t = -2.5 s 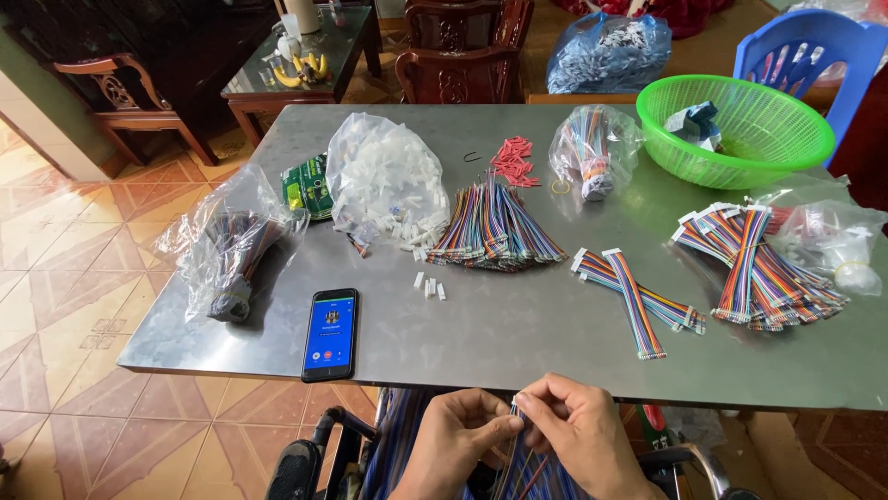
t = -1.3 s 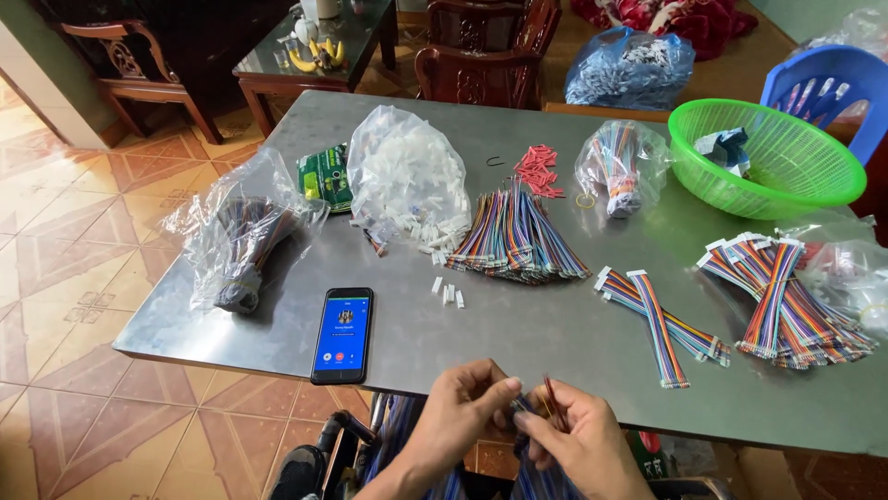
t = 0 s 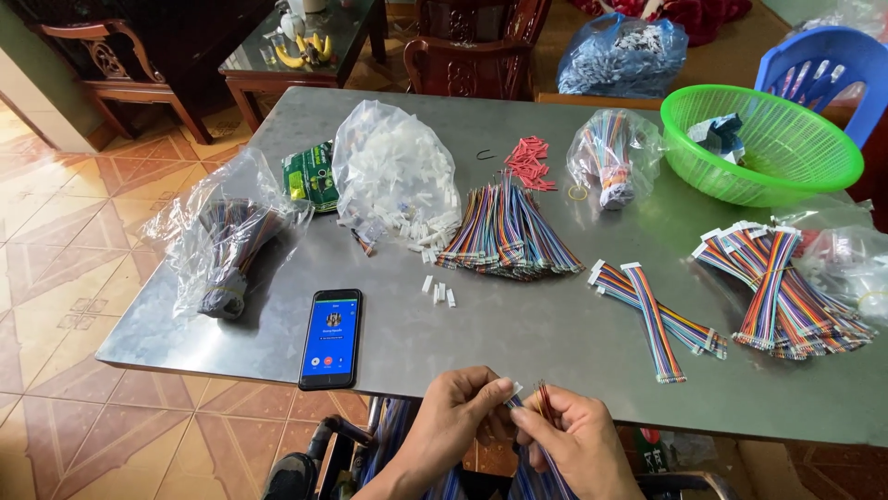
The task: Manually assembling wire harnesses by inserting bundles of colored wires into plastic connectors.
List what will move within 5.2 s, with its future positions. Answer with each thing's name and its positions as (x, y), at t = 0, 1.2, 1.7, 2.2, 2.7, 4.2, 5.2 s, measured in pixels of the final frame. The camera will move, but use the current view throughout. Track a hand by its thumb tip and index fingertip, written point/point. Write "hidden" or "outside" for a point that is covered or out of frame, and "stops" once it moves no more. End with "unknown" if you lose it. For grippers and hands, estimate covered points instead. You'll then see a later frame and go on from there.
rainbow wire harness: (541, 437) (525, 437) (531, 449) (554, 476) (546, 494) (572, 492) (571, 487)
left hand: (512, 379)/(505, 414) (549, 471)/(547, 472) (556, 486)/(555, 463) (554, 467)/(525, 397) (537, 417)/(536, 433) (523, 419)/(534, 410) (538, 437)/(540, 410)
right hand: (517, 411)/(527, 431) (526, 456)/(516, 453) (536, 434)/(535, 442) (553, 423)/(561, 439) (539, 441)/(538, 452) (555, 434)/(551, 448) (560, 432)/(559, 453)

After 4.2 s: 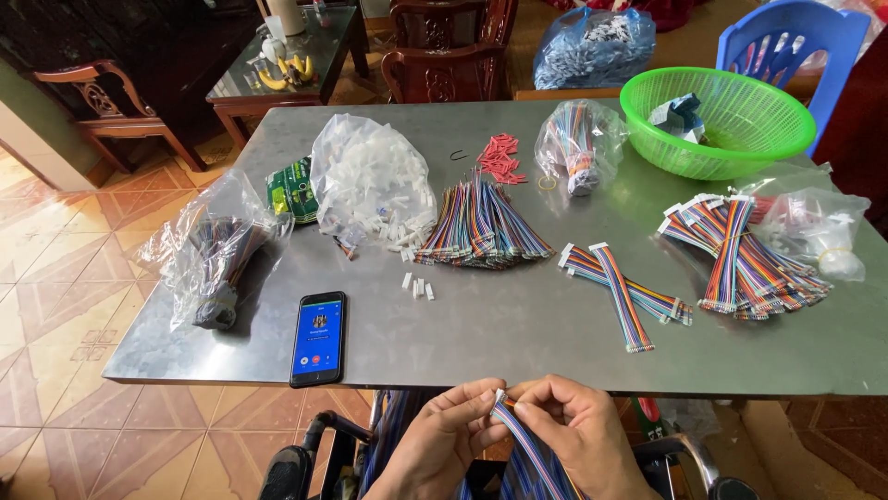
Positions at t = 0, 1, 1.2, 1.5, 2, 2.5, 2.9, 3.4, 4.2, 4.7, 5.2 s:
rainbow wire harness: (538, 456) (538, 452) (535, 452) (533, 453) (535, 454) (533, 453) (529, 448) (522, 442) (501, 417) (602, 293) (606, 295)
left hand: (492, 394)/(504, 386) (506, 409)/(509, 386) (504, 404)/(506, 383) (501, 402)/(504, 380) (501, 401)/(504, 382) (505, 402)/(504, 388) (493, 382)/(493, 401) (487, 383)/(474, 414) (481, 367)/(473, 395) (461, 356)/(463, 353) (462, 359)/(464, 356)
right hand: (519, 404)/(517, 417) (526, 403)/(526, 421) (522, 402)/(517, 418) (521, 398)/(518, 417) (519, 401)/(517, 417) (516, 399)/(519, 416) (503, 402)/(504, 416) (499, 421)/(506, 439) (497, 409)/(517, 423) (566, 257)/(580, 266) (525, 237)/(533, 237)

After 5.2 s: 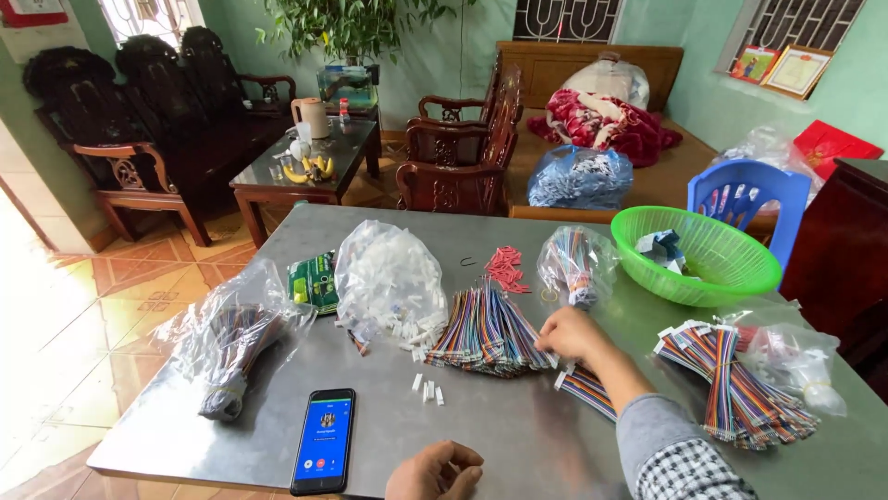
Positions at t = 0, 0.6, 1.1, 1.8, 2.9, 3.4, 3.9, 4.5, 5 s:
rainbow wire harness: (534, 340) (524, 441) (524, 497) outside outside outside outside outside outside
small white plastic connector: (438, 396) (438, 396) (438, 396) (438, 396) (438, 396) (438, 396) (438, 396) (438, 396) (458, 433)
left hand: (475, 470)/(477, 467) (475, 464)/(494, 478) outside outside outside outside outside (477, 424)/(447, 421) (455, 401)/(445, 407)
right hand: (533, 345)/(541, 346) (515, 465)/(520, 477) outside outside outside outside outside (543, 476)/(542, 489) (540, 484)/outside

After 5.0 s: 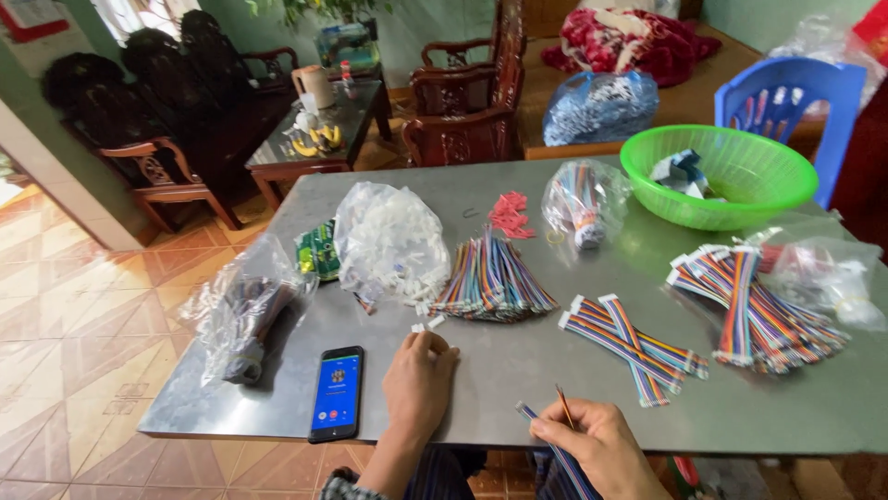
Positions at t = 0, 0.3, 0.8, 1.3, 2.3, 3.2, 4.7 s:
rainbow wire harness: (569, 461) (571, 475) (569, 488) (557, 498) outside outside (551, 493)
small white plastic connector: (457, 379) (468, 405) (487, 437) (493, 433) (502, 446) stops
left hand: (452, 351)/(443, 357) (485, 408)/(478, 411) (493, 436)/(495, 436) (491, 431)/(501, 420) (496, 439)/(511, 425) (495, 452)/(510, 432) (500, 434)/(508, 445)
right hand: (535, 422)/(544, 443) (533, 428)/(547, 451) (526, 444)/(537, 466) (516, 459)/(529, 479) (522, 458)/(538, 481) (520, 462)/(542, 482) (513, 451)/(529, 474)

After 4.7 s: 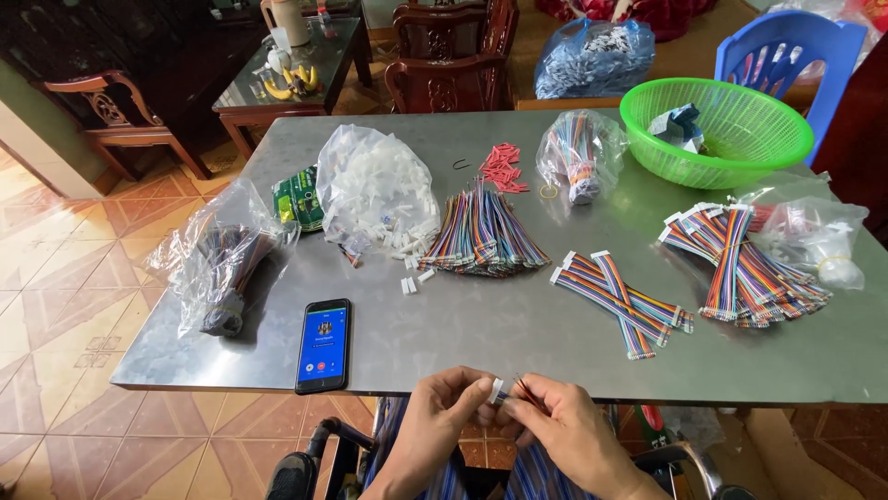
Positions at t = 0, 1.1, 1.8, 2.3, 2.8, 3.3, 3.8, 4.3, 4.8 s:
rainbow wire harness: (541, 437) (541, 440) (535, 414) (511, 405) (525, 438) (512, 469) (550, 461) stops
small white plastic connector: (497, 392) (503, 387) (533, 323) (512, 298) (516, 352) (513, 376) (510, 401) stops
left hand: (492, 383)/(500, 393) (498, 379)/(492, 407) (547, 449)/(539, 463) (524, 427)/(511, 447) unknown
right hand: (504, 400)/(519, 421) (503, 402)/(518, 426) (539, 352)/(517, 364) (514, 408)/(511, 418) (538, 377)/(536, 389) (508, 422)/(516, 441) (526, 405)/(529, 421) stops

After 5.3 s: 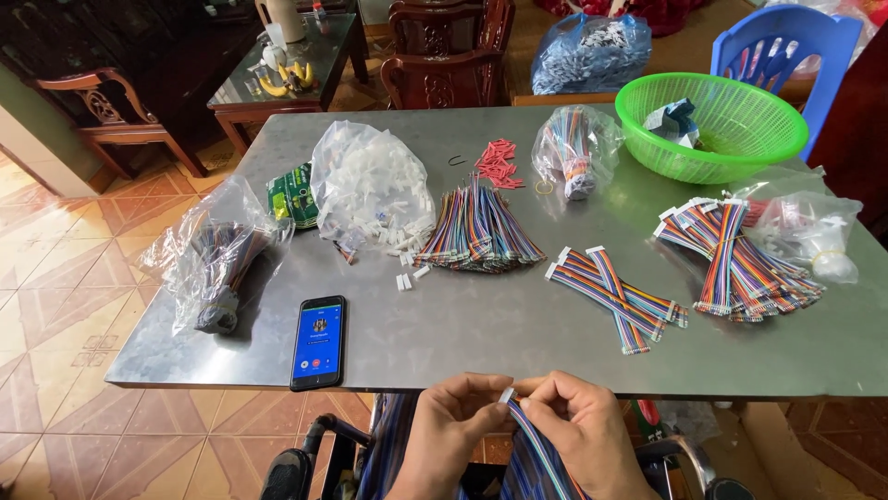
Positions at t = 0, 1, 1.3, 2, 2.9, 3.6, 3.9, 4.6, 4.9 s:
rainbow wire harness: (545, 453) (537, 440) (535, 443) (532, 405) (625, 300) stops
rainbow wire harness: hidden hidden hidden hidden (524, 219) (507, 366) (514, 371) (527, 395) (525, 400)
small white plastic connector: (506, 396) (499, 386) (484, 394) (493, 380) (581, 317) stops
left hand: (510, 406)/(511, 385) (498, 398)/(504, 385) (484, 382)/(481, 409) (479, 369)/(480, 390) (465, 359)/(473, 359) (505, 415)/(505, 423) (512, 421)/(508, 433) (513, 423)/(508, 435) (510, 430)/(509, 438)
right hand: (524, 401)/(532, 421) (512, 396)/(515, 415) (499, 414)/(497, 417) (515, 391)/(528, 408) (528, 225)/(531, 227) (501, 399)/(506, 405) (508, 408)/(513, 419) (507, 410)/(499, 410) (502, 416)/(502, 422)

